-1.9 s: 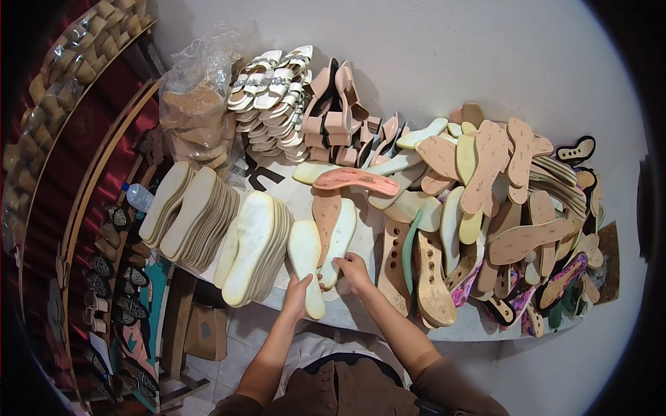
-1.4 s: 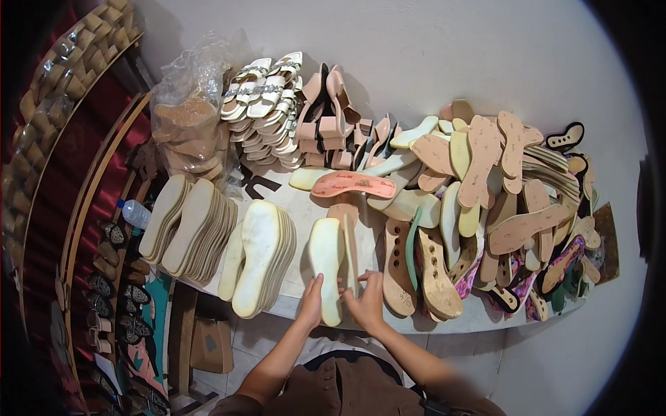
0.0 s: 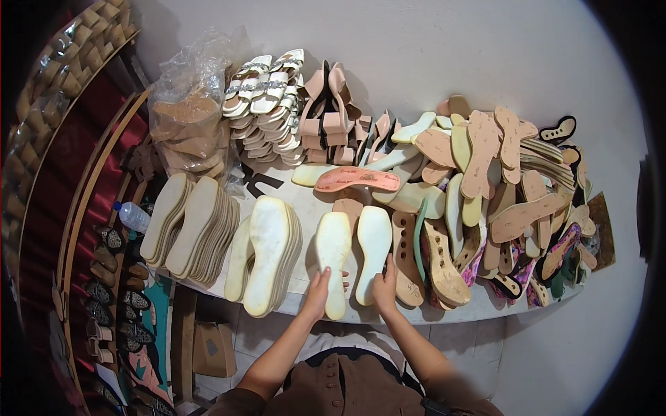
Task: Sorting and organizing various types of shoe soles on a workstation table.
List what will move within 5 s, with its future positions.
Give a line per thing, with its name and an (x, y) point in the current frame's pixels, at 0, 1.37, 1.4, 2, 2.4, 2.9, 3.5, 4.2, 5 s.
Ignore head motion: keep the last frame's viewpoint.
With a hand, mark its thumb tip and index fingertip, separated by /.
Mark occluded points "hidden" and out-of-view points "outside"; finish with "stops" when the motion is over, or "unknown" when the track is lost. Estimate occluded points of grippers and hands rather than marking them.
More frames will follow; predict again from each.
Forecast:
cream foam insole: (334, 260) (237, 247) (239, 247) (247, 249) (246, 248) (247, 248) (236, 252) (236, 252) hidden
cream insole with tan printed back: (349, 209) (349, 209) (349, 209) (349, 209) (349, 209) (349, 209) (343, 220) (341, 222) (226, 264)
left hand: (326, 268)/(338, 266) (231, 283)/(223, 269) (234, 282)/(227, 269) (240, 277)/(233, 264) (253, 281)/(233, 263) (251, 280)/(234, 262) (266, 278)/(259, 258) (347, 280)/(330, 256) (232, 320)/(215, 283)
right hand: (380, 272)/(389, 255) (321, 241)/(317, 227) (326, 244)/(323, 231) (336, 269)/(334, 256) (323, 271)/(321, 258) (323, 276)/(324, 259) (323, 267)/(335, 243) (353, 274)/(357, 246) (234, 304)/(242, 281)

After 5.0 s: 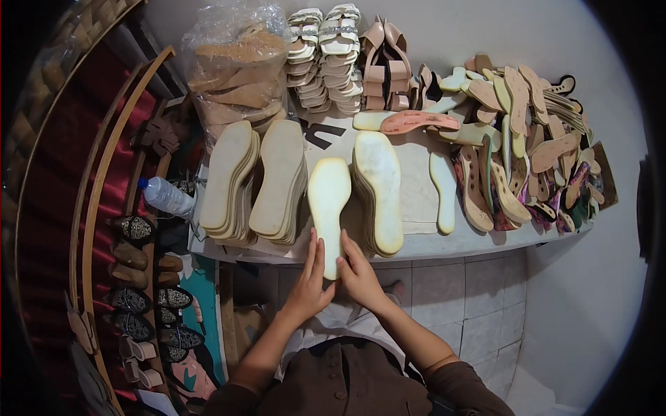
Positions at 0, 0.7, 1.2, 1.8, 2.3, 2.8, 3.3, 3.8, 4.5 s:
cream insole with tan printed back: (329, 211) (328, 199) stops
yellow foam insole: (518, 145) (518, 145) (518, 145) (518, 145) (510, 142) (499, 119) (475, 140) (472, 146) (454, 131)
white foam insole with yellowed edge: (506, 149) (506, 149) (506, 149) (506, 149) (506, 149) (506, 149) (489, 145) (498, 141) (432, 163)
left hand: (336, 279)/(319, 237) (329, 258)/(320, 225) (339, 271)/(335, 231) (460, 242)/(471, 204) (508, 183)/(502, 162) (499, 151)/(490, 143) (480, 152)/(476, 144) (475, 154)/(470, 148) (447, 173)/(436, 166)
right hand: (337, 259)/(341, 230) (335, 239)/(340, 216) (332, 245)/(335, 222) (453, 212)/(450, 188) (503, 149)/(513, 135) (511, 163)/(504, 148) (497, 169)/(503, 151) (503, 156)/(505, 135) (460, 181)/(453, 160)

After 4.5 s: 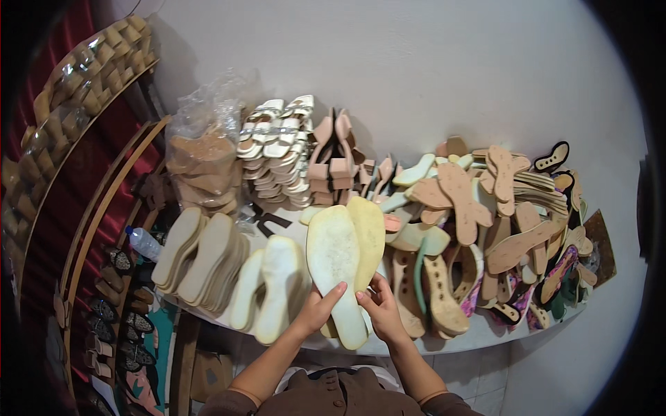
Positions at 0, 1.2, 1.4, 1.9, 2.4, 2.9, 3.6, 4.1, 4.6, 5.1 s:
yellow foam insole: (367, 239) (287, 284) (289, 285) (290, 285) (275, 288) stops
white foam insole with yellowed edge: (337, 270) (232, 281) (231, 285) (256, 298) (235, 288) (227, 287) (242, 281) (248, 281) (250, 282) (245, 288)
left hand: (341, 284)/(342, 273) (236, 281)/(232, 268) (235, 284)/(232, 270) (257, 295)/(266, 286) (239, 291)/(243, 279) (230, 294)/(222, 271) (235, 323)/(237, 306) (247, 320)/(243, 306) (248, 317)/(244, 303) (269, 369)/(250, 352)
right hand: (358, 292)/(366, 268) (297, 300)/(307, 292) (302, 297)/(310, 290) (300, 299)/(309, 292) (267, 325)/(276, 307) (228, 342)/(234, 316) (245, 321)/(255, 301) (246, 325)/(260, 303) (250, 324)/(263, 303) (285, 377)/(295, 357)

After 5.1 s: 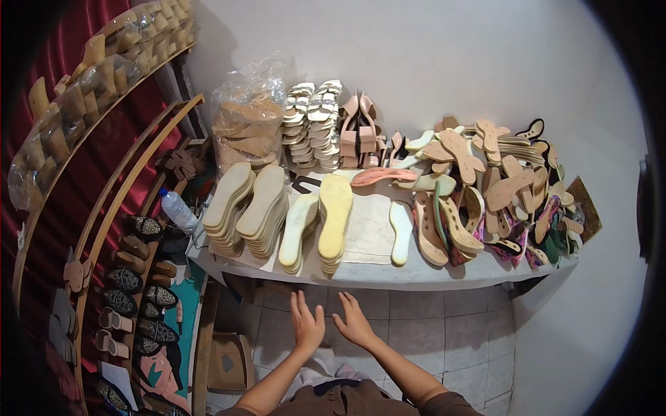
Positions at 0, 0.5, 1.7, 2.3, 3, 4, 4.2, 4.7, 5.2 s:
pale blue-white foam insole: (401, 231) (401, 231) (399, 225) (341, 203) stops
pink insole: (384, 175) (384, 175) (384, 175) (384, 175) (384, 175) (372, 178) (378, 177) (401, 140) (430, 131)
left hand: (319, 308)/(299, 293) (389, 324)/(382, 307) (406, 264)/(386, 244) (355, 246)/(336, 221) (345, 246)/(331, 219) (404, 221)/(395, 210) (413, 217)/(403, 208) (404, 193)/(398, 189) (423, 176)/(418, 174)
right hand: (334, 315)/(342, 292) (386, 329)/(392, 312) (405, 255)/(401, 246) (350, 233)/(351, 218) (347, 231)/(348, 223) (390, 186)/(388, 175) (392, 183)/(392, 175) (408, 156)/(404, 156) (446, 166)/(454, 144)

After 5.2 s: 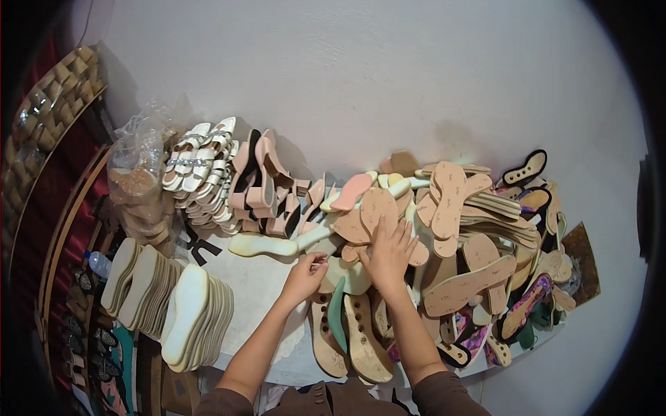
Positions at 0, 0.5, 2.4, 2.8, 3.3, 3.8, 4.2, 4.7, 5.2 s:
bunch of white insoles with tan backs: (381, 224) (368, 240) (287, 289) (286, 287) (263, 325) (265, 338) (268, 332) (259, 316) (147, 320)
pale greenish-yellow foam insole: (344, 277) (344, 277) (363, 260) (355, 283) (298, 330) (293, 336) stops
left hand: (330, 265)/(327, 257) (348, 259)/(337, 241) (263, 282)/(294, 278) (271, 287)/(294, 281) (264, 325)/(263, 316) (264, 342)/(272, 331) (265, 330)/(270, 320) (248, 331)/(268, 323) (155, 346)/(164, 332)
right hand: (371, 247)/(387, 216) (371, 271)/(372, 246) (379, 259)/(391, 241) (386, 231)/(381, 221) (296, 290)/(294, 282) (282, 298)/(287, 286) (279, 327)/(287, 315) (255, 369)/(274, 340) (171, 395)/(170, 358)

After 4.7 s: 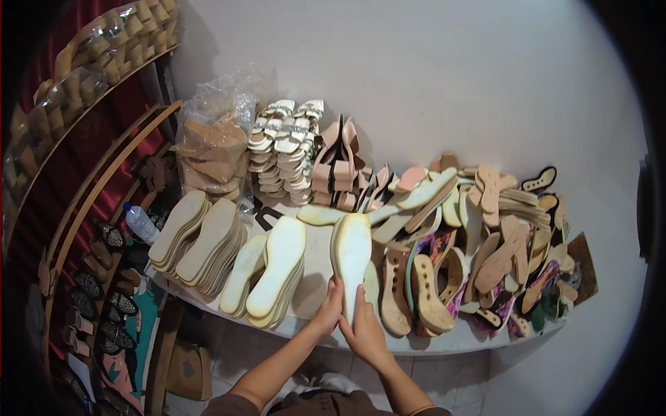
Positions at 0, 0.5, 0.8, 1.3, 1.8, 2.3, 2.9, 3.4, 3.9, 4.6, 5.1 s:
bunch of white insoles with tan backs: (353, 265) (246, 262) (224, 270) (245, 279) (249, 271) (248, 268) (240, 267) stops
yellowed cream foam insole: (325, 215) (325, 215) (325, 215) (325, 215) (325, 215) (325, 215) (325, 215) (325, 215) (331, 218) (361, 227) (347, 256)
white insole with tan printed back: (429, 188) (429, 188) (429, 188) (429, 188) (429, 188) (429, 188) (429, 188) (429, 188) (429, 188) (434, 187) (397, 231)
left hand: (338, 281)/(352, 277) (240, 296)/(250, 281) (218, 297)/(228, 289) (236, 320)/(239, 301) (237, 311)/(239, 294) (236, 310)/(237, 291) (287, 324)/(299, 304) (350, 259)/(350, 257) (339, 260)/(340, 262) (359, 245)/(360, 239) (337, 269)/(340, 275)
right hand: (340, 321)/(365, 288) (255, 354)/(273, 303) (221, 341)/(237, 306) (227, 327)/(247, 305) (231, 314)/(253, 294) (232, 311)/(248, 293) (273, 319)/(280, 312) (350, 271)/(350, 264) (349, 236)/(349, 222) (420, 201)/(419, 192) (394, 221)/(405, 200)

